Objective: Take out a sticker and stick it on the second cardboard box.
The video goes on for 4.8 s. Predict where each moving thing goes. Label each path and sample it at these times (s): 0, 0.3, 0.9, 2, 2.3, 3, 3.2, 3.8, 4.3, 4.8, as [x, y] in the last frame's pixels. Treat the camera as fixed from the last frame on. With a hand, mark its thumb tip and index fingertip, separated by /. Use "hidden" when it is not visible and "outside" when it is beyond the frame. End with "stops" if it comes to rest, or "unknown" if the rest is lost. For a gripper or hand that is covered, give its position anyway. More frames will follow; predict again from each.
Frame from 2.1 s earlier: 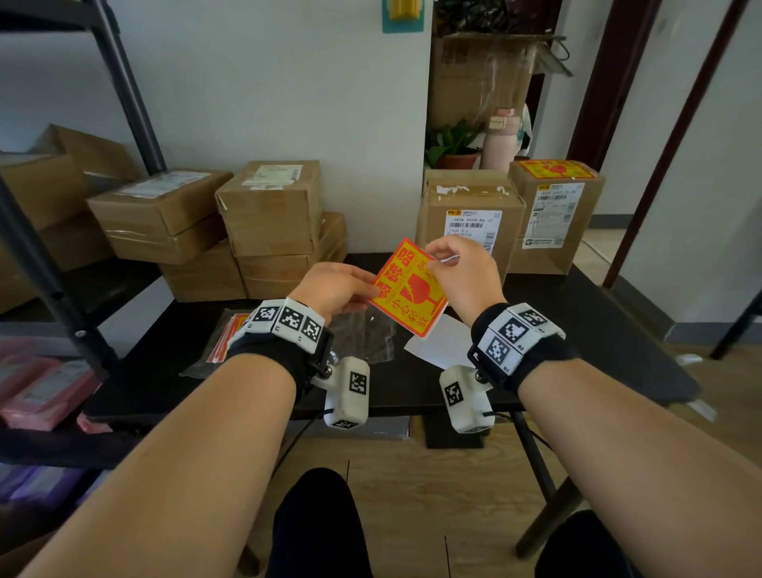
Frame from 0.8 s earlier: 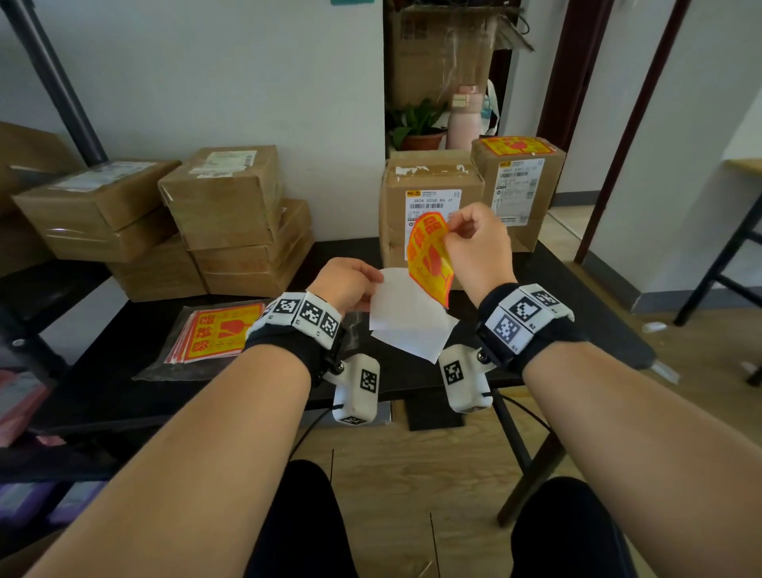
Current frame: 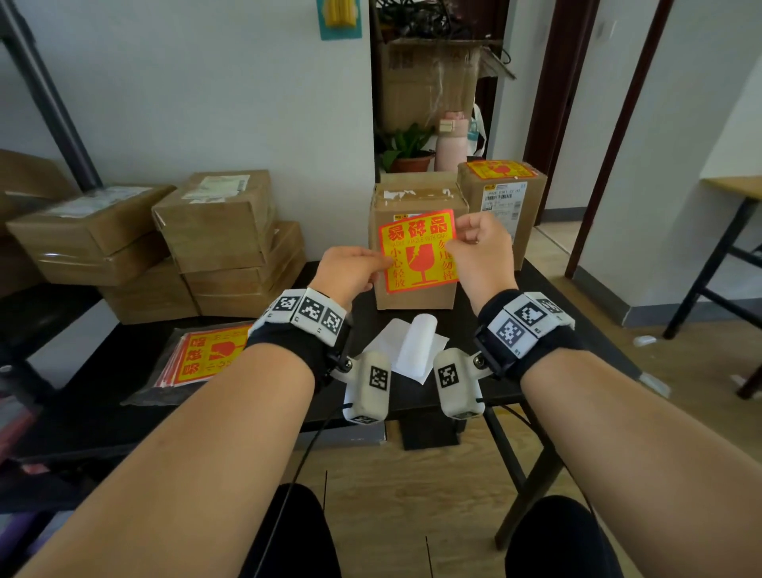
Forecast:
yellow and red fragile sticker: [419, 251] [418, 214] [420, 178] [418, 187] [419, 190] [422, 198] [420, 201] [421, 201] [422, 198] [420, 188]
left hand: [389, 257]/[388, 261] [386, 217]/[391, 223] [399, 177]/[376, 170] [396, 185]/[376, 176] [389, 188]/[381, 167] [406, 189]/[409, 198] [406, 192]/[405, 198] [407, 197]/[400, 191] [411, 194]/[393, 175] [395, 192]/[388, 196]
right hand: [449, 238]/[454, 222] [451, 212]/[465, 196] [451, 175]/[463, 169] [446, 187]/[453, 179] [444, 193]/[449, 177] [438, 190]/[426, 199] [433, 190]/[430, 196] [431, 196]/[429, 190] [430, 195]/[431, 189] [451, 187]/[451, 194]

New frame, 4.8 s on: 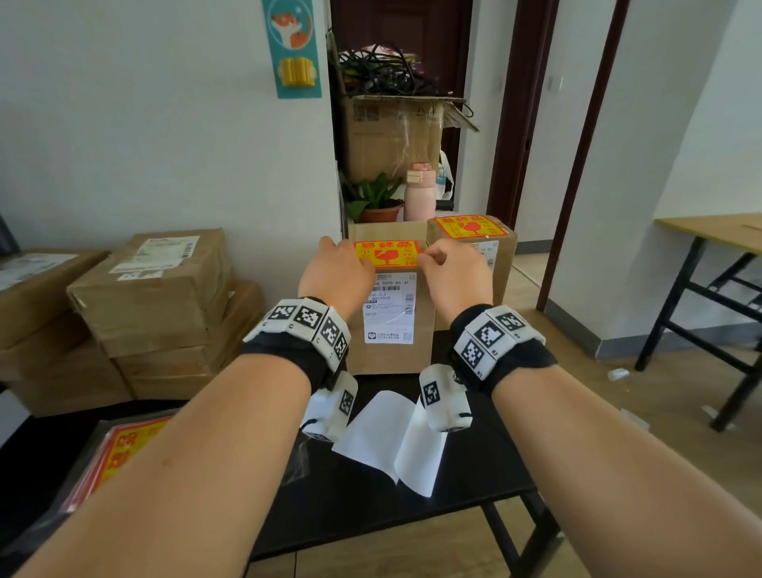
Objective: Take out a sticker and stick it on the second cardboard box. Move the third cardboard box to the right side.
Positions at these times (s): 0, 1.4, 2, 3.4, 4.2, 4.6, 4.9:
yellow and red fragile sticker: [387, 253] [395, 238] stops
cardboard box with shipping label: [391, 305] [395, 283] stops
yellow and red fragile sticker: hidden hidden hidden [166, 452] [192, 447] [203, 444] [246, 414]
clear plastic bag of stickers: [119, 455] [119, 455] [119, 455] [171, 463] [172, 462] [178, 463] [186, 453]
left hand: [359, 258]/[353, 260] [348, 279]/[354, 259] [216, 388]/[228, 377] [151, 462]/[143, 457] [132, 463]/[137, 459] [142, 461]/[138, 453] [149, 463]/[129, 450]
right hand: [421, 252]/[421, 259] [413, 260]/[403, 248] [318, 344]/[315, 329] [216, 461]/[222, 454] unknown

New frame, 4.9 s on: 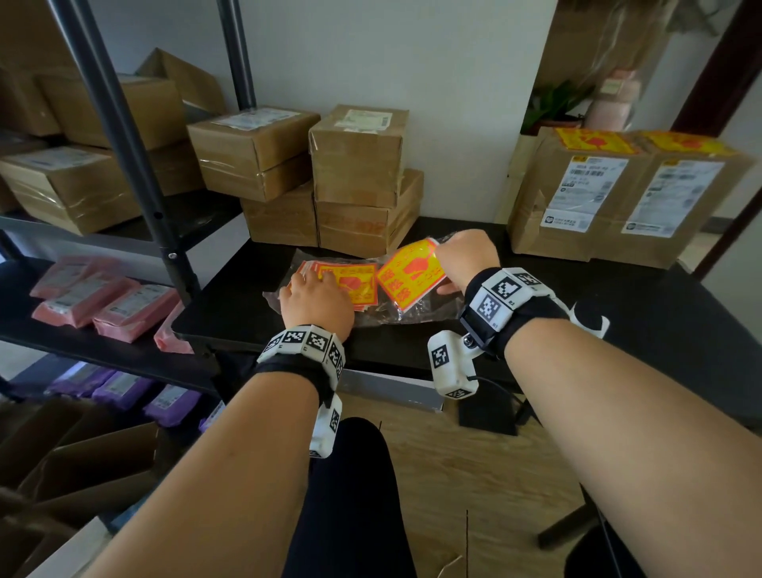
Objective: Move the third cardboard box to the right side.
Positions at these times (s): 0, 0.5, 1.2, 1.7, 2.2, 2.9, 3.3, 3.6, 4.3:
yellow and red fragile sticker: [412, 274] [482, 197] [484, 207] [482, 200] [478, 210] [490, 219] [499, 211] [511, 215] [474, 204]
white sticker backing sheet: hidden hidden hidden hidden hidden [467, 222] [418, 254] [431, 252] [431, 252]
clear plastic bag of stickers: [363, 291] [393, 285] [319, 281] stops
left hand: [342, 286]/[324, 276] [390, 234]/[389, 246] [452, 206]/[449, 199] [466, 221]/[463, 213] [463, 222]/[454, 212] [439, 229]/[433, 211] [380, 256]/[376, 259] [392, 235]/[395, 242] [444, 189]/[447, 205]
right hand: [443, 254]/[447, 252] [526, 194]/[516, 192] [517, 231]/[531, 197] [516, 227]/[506, 217] [492, 243]/[494, 233] [527, 216]/[517, 223] [541, 209]/[530, 209] [528, 210]/[514, 211] [497, 209]/[488, 225]

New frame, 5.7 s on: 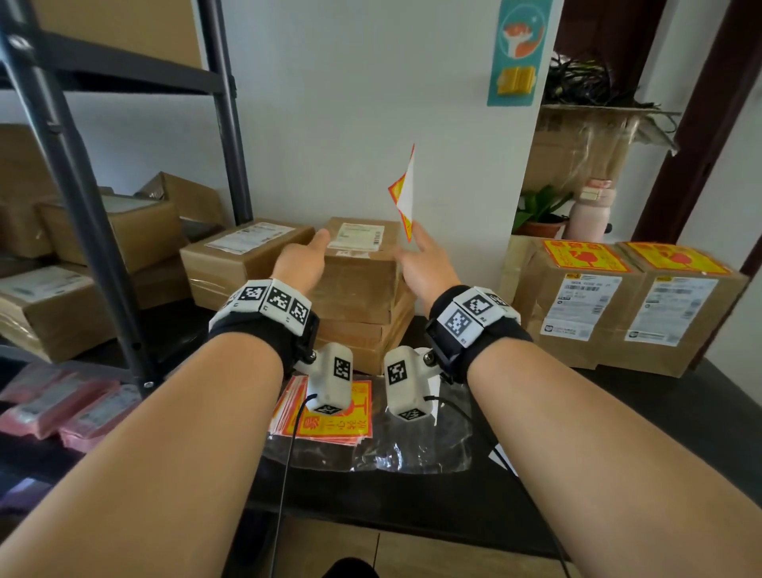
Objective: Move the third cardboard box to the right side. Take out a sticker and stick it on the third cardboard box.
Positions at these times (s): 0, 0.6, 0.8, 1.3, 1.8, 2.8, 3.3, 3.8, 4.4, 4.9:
yellow and red fragile sticker: [404, 193] [461, 175] [571, 148] [710, 245] [679, 297] [627, 245] [594, 248] [580, 270] stops
taped cardboard box with torn label: [357, 269] [415, 231] [472, 234] [579, 306] [569, 353] [575, 361] stops
left hand: [325, 225]/[318, 253] [387, 252]/[380, 251] [448, 267]/[435, 257] [537, 340]/[507, 297] [531, 374]/[513, 344] [590, 196]/[562, 250] [546, 251]/[521, 235] [554, 269]/[519, 252] [556, 277]/[527, 257] [554, 279]/[525, 256]
right hand: [397, 247]/[401, 215] [453, 267]/[474, 213] [518, 281]/[576, 205] [623, 337]/[682, 280] [615, 378]/[682, 334] [654, 271]/[648, 270] [632, 275]/[668, 243] [620, 279]/[653, 248] [619, 284]/[651, 247] [617, 287]/[650, 246]

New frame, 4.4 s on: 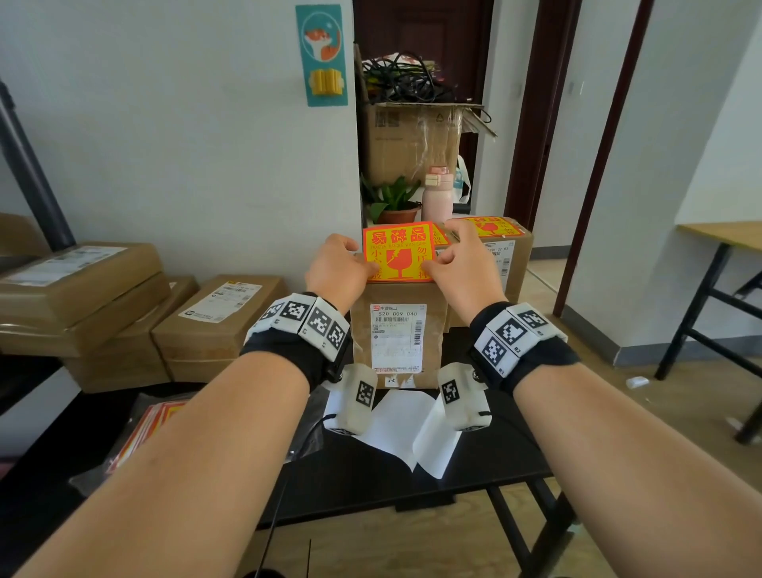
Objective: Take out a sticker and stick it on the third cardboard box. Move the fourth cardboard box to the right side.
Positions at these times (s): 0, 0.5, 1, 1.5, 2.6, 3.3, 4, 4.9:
yellow and red fragile sticker: [399, 253] [398, 254] [401, 260] [402, 266] [410, 265] [406, 263] [515, 255] [505, 250]
taped cardboard box with torn label: [399, 330] [399, 330] [399, 330] [399, 330] [399, 330] [406, 324] [518, 311] [501, 307]
left hand: [378, 258]/[356, 244] [377, 260]/[355, 244] [372, 264]/[367, 251] [380, 263]/[395, 262] [377, 259]/[387, 257] [373, 254]/[362, 266] [508, 268]/[491, 253] [412, 237]/[410, 229]
right hand: [425, 256]/[445, 221] [425, 259]/[444, 221] [425, 263]/[436, 229] [424, 262]/[406, 258] [436, 274]/[403, 266] [443, 263]/[451, 286] [561, 265]/[574, 269] [506, 253]/[521, 221]

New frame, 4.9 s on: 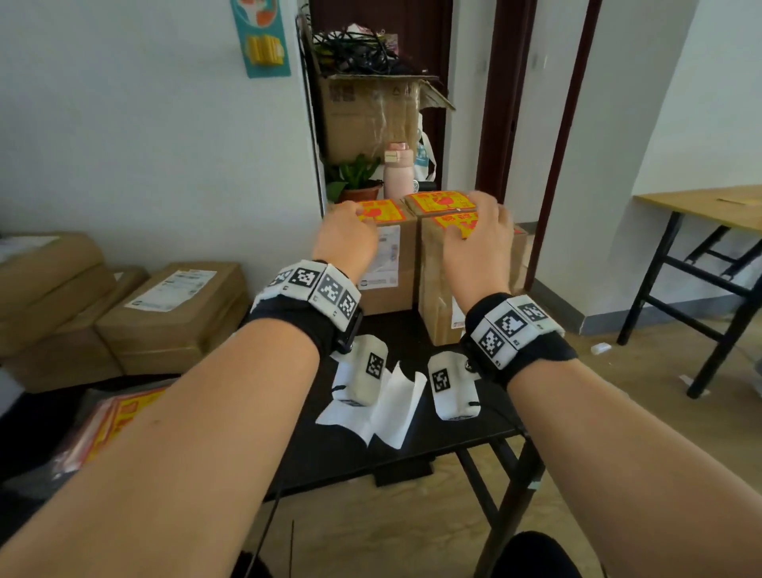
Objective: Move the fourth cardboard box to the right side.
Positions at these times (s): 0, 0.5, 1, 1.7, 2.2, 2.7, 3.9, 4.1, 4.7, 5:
yellow and red fragile sticker: [460, 223] [477, 225] stops
white sticker backing sheet: [239, 358] [239, 358] [239, 358] [239, 358] [239, 358] [239, 358] [239, 358] [245, 363] [324, 337] [382, 329]
taped cardboard box with torn label: [458, 280] [477, 275] stops
flat cardboard box with shipping label: [174, 313] [174, 313] [165, 311] [156, 266] [243, 227] [344, 268] [351, 294] stops
left hand: [362, 212]/[362, 204] [152, 274]/[162, 275] [128, 313]/[132, 321] [138, 284]/[134, 287] [230, 266]/[223, 256] [312, 301]/[306, 278] [238, 346]/[225, 359] [246, 373]/[221, 369] [296, 352]/[306, 337] [364, 347]/[365, 324]
right hand: [455, 224]/[469, 191] [266, 263]/[269, 251] [202, 304]/[214, 310] [205, 289]/[206, 298] [302, 270]/[317, 234] [382, 300]/[390, 279] [315, 327]/[308, 322] [298, 335]/[295, 328] [338, 321]/[339, 312] [406, 323]/[400, 327]

